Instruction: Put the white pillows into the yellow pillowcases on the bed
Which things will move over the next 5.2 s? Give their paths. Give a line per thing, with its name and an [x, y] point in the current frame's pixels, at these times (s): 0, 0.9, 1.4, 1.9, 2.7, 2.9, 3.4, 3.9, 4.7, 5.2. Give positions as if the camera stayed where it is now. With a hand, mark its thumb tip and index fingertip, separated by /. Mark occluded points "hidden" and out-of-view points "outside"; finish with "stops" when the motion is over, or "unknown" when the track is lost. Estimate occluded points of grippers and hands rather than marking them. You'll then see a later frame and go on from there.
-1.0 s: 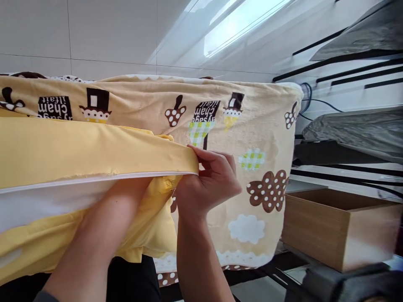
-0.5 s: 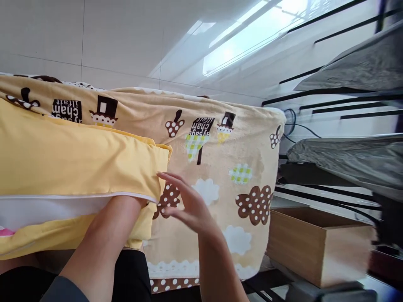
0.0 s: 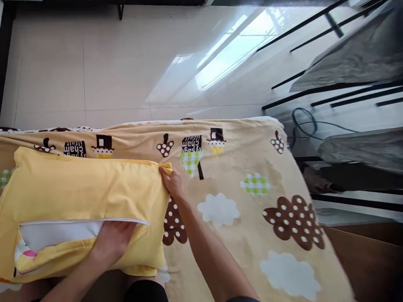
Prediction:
white pillow in a yellow rabbit-print pillowcase: [85, 214] [99, 209] [151, 276] hidden hidden hidden hidden hidden hidden hidden
right hand: [156, 167]/[158, 173] [176, 164]/[175, 168] [375, 232]/[342, 235] unknown

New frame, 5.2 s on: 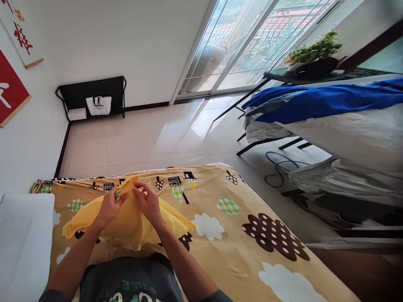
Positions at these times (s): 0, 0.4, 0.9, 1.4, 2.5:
white pillow in a yellow rabbit-print pillowcase: [129, 218] [131, 211] [142, 200] [137, 221] [111, 177]
left hand: [129, 196]/[126, 194] [110, 211]/[106, 184] [89, 209]/[90, 209] [98, 228]/[98, 237] [94, 139]/[90, 142]
right hand: [133, 189]/[134, 188] [138, 180]/[146, 193] [126, 164]/[126, 157] [124, 231]/[122, 220] [97, 200]/[96, 184]

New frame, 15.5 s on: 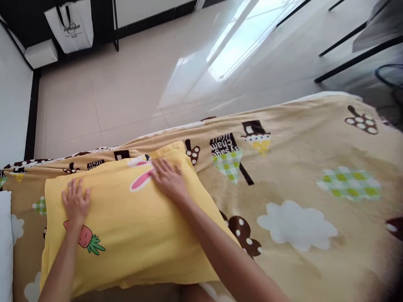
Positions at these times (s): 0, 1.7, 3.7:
white pillow in a yellow rabbit-print pillowcase: [129, 222] [139, 206] outside
left hand: [86, 190]/[80, 181] [86, 230]/[79, 220] unknown
right hand: [149, 175]/[149, 165] [163, 214]/[162, 198] outside

